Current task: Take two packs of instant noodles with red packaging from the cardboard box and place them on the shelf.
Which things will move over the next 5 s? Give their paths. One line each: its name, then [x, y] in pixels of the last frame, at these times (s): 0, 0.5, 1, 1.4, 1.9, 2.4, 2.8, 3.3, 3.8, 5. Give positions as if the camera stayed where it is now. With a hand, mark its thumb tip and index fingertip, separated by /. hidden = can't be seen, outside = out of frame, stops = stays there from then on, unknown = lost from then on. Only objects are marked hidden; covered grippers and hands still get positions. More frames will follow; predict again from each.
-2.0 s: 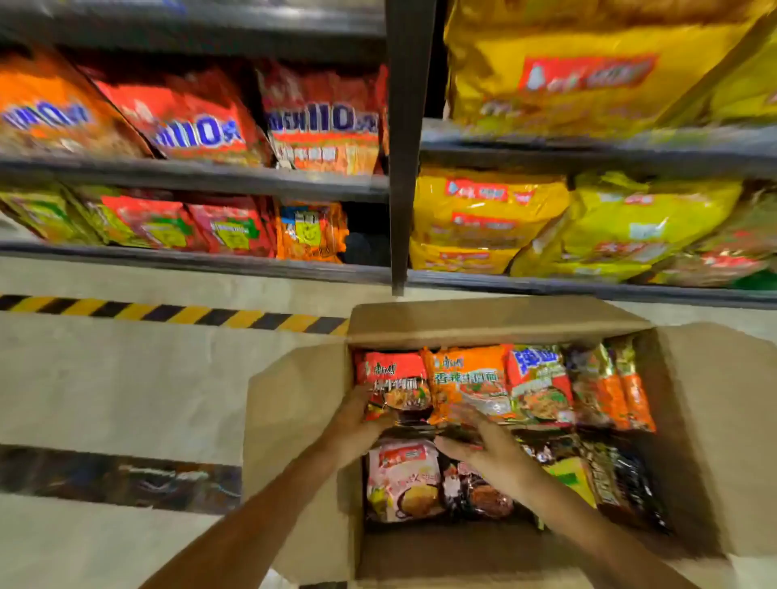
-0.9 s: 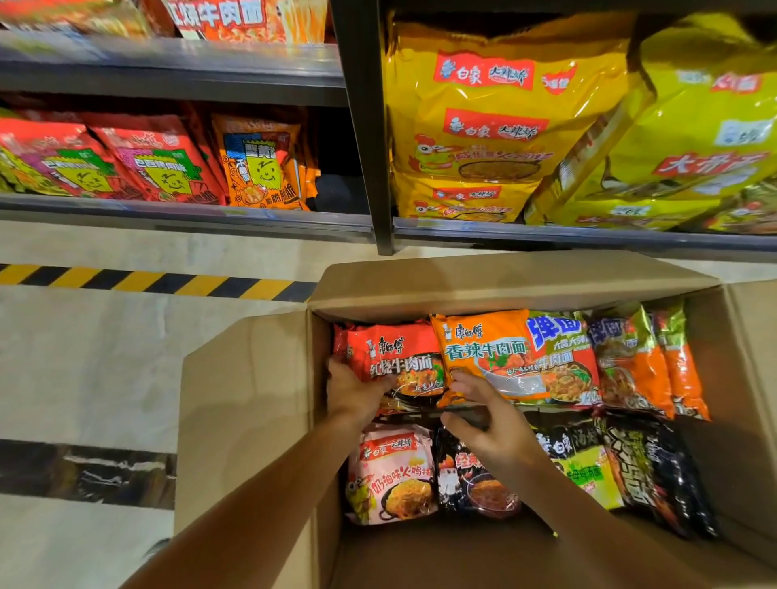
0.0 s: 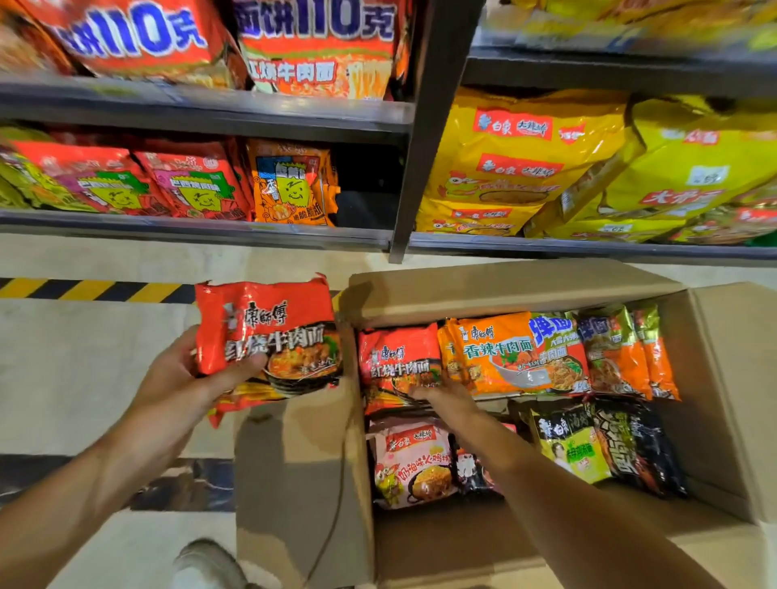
red instant noodle pack: [268, 342] [249, 351] [200, 349] outside hidden hidden hidden hidden hidden hidden
red instant noodle pack: [399, 367] [398, 366] [395, 365] [396, 342] hidden hidden hidden hidden hidden hidden
left hand: [271, 359]/[254, 329] [243, 367]/[236, 335] [201, 364]/[193, 335] outside unknown
right hand: [400, 394]/[422, 389] [418, 358]/[436, 386] [392, 360]/[409, 367] [413, 356]/[434, 345] unknown

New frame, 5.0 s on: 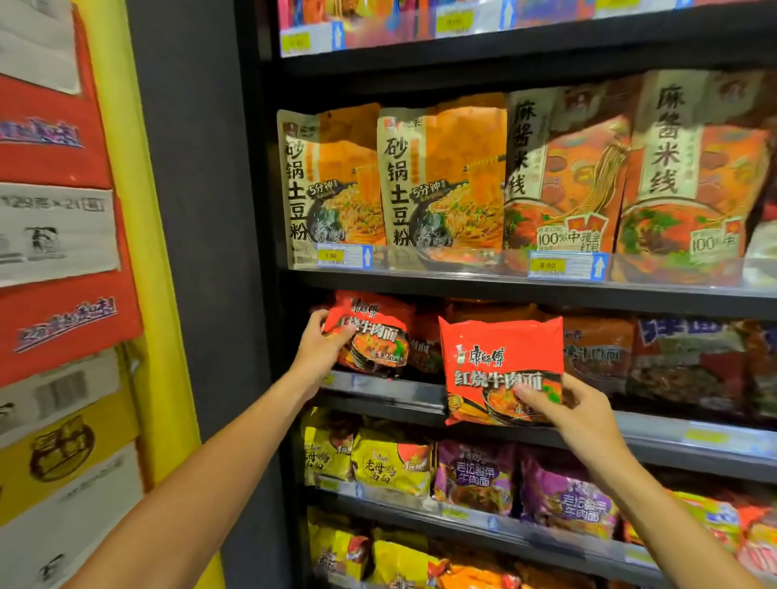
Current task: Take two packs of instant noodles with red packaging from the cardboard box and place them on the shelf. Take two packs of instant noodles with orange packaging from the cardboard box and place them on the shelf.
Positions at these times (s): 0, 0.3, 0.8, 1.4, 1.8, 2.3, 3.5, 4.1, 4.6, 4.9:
red instant noodle pack: [503, 372] [497, 369] [493, 372] [471, 353] [418, 332] [409, 347] hidden hidden hidden hidden
left hand: [353, 327]/[341, 317] [332, 338]/[324, 332] [389, 366]/[385, 341] [376, 371]/[364, 347] [369, 415]/[373, 376] [380, 442]/[384, 398] outside unknown
right hand: [520, 390]/[521, 374] [515, 387]/[517, 370] [511, 390]/[511, 369] [480, 364]/[484, 354] [425, 338]/[443, 355] [425, 361]/[468, 378] outside unknown

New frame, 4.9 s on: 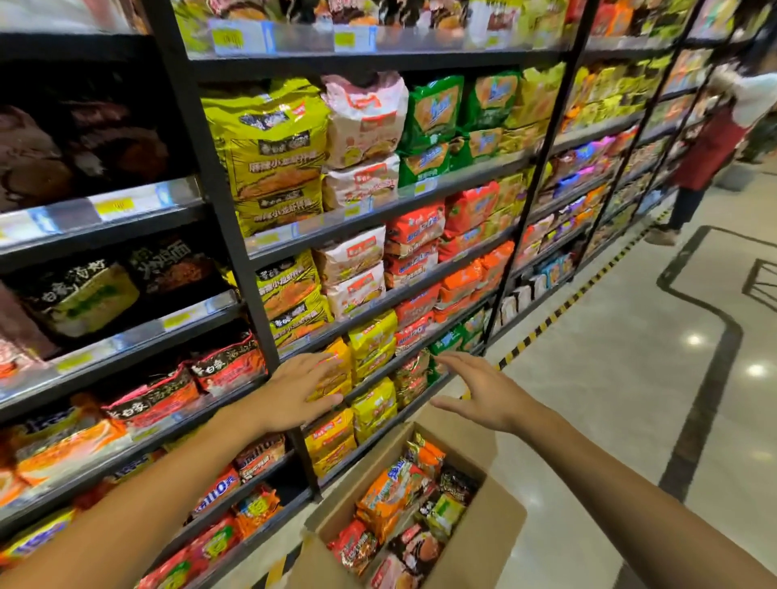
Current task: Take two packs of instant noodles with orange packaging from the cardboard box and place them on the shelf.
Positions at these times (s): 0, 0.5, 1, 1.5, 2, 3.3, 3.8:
red instant noodle pack: [353, 545] [353, 545] [353, 545] [353, 545] [355, 548] [320, 534] [310, 549]
left hand: [340, 396]/[339, 358] [351, 396]/[326, 388] [354, 522]/[344, 505] [365, 526]/[346, 536] [364, 544]/[340, 568] [319, 538]/[312, 529] [308, 555]/[300, 547]
right hand: [430, 397]/[436, 354] [410, 366]/[396, 347] [386, 470]/[379, 458] [389, 521]/[383, 508] [392, 530]/[384, 517] [362, 558]/[376, 548] [352, 549]/[376, 537]

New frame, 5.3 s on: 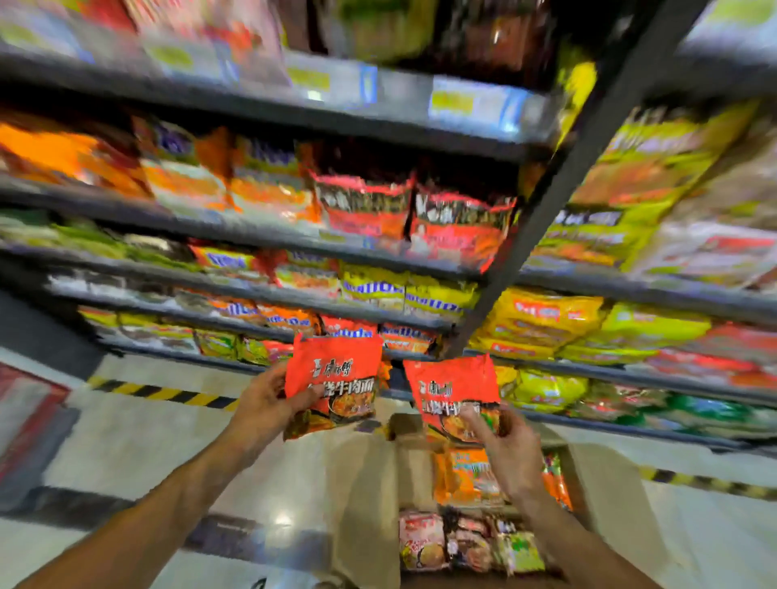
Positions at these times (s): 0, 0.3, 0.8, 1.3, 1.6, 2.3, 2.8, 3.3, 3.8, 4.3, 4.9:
red instant noodle pack: [334, 384] [244, 319] hidden hidden hidden hidden hidden outside outside outside outside
red instant noodle pack: [454, 396] [453, 323] [395, 121] outside outside outside outside outside outside outside outside
left hand: [321, 392]/[316, 372] [215, 333]/[211, 287] unknown
right hand: [467, 413]/[473, 410] [492, 360]/[497, 348] unknown

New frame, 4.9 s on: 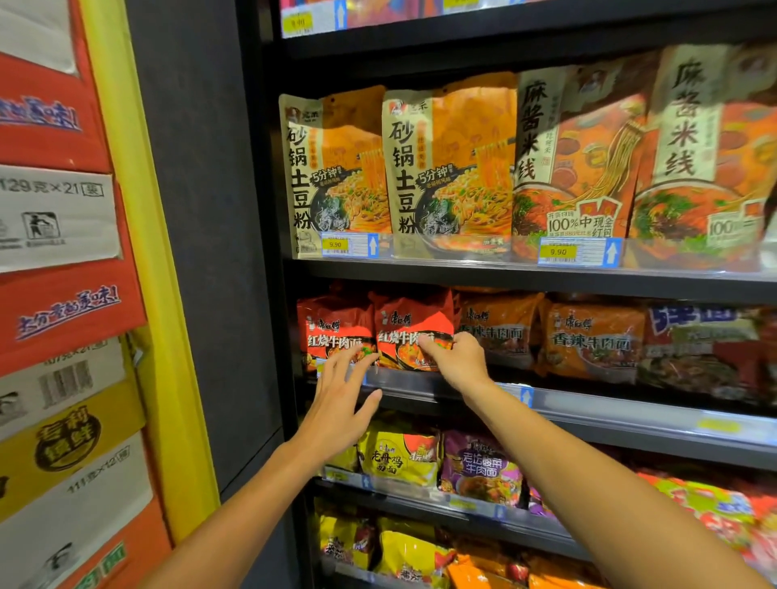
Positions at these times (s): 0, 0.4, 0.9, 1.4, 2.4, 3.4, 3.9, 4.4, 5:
red instant noodle pack: [413, 332] [403, 338] [426, 345] stops
left hand: [380, 388]/[377, 353] [378, 392]/[378, 356] [468, 446]/[472, 405] outside unknown
right hand: [418, 334]/[436, 348] [405, 353]/[446, 356] [516, 414]/[539, 374] outside unknown

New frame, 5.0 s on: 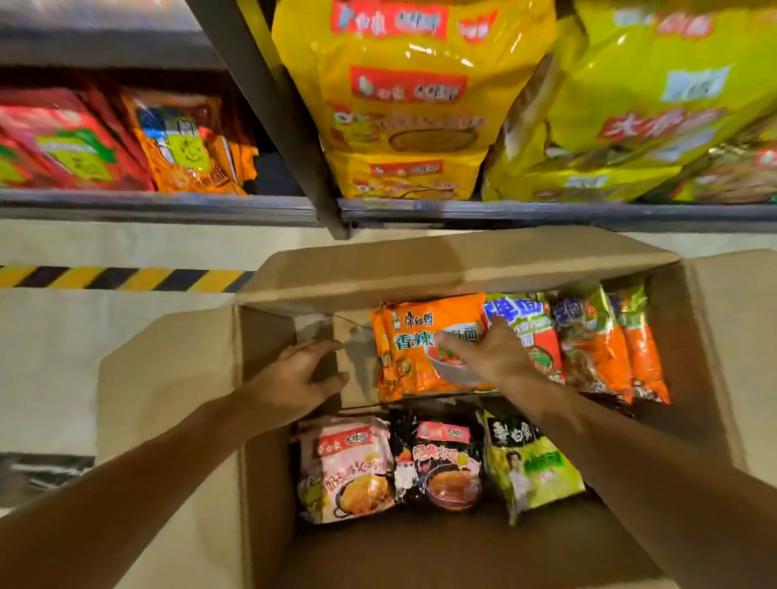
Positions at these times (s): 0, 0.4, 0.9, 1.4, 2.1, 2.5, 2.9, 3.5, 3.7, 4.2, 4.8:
orange instant noodle pack: [442, 345] [459, 355] [524, 372] [557, 377] hidden hidden hidden hidden hidden hidden hidden
orange instant noodle pack: [388, 349] [388, 349] [423, 344] [375, 360] hidden hidden hidden hidden hidden hidden hidden
left hand: [348, 373]/[343, 343] [358, 368]/[355, 344] [416, 353]/[388, 349] [368, 380]/[351, 358] unknown
right hand: [434, 334]/[478, 330] [466, 357]/[491, 359] [530, 378]/[538, 369] [558, 387]/[576, 385] unknown

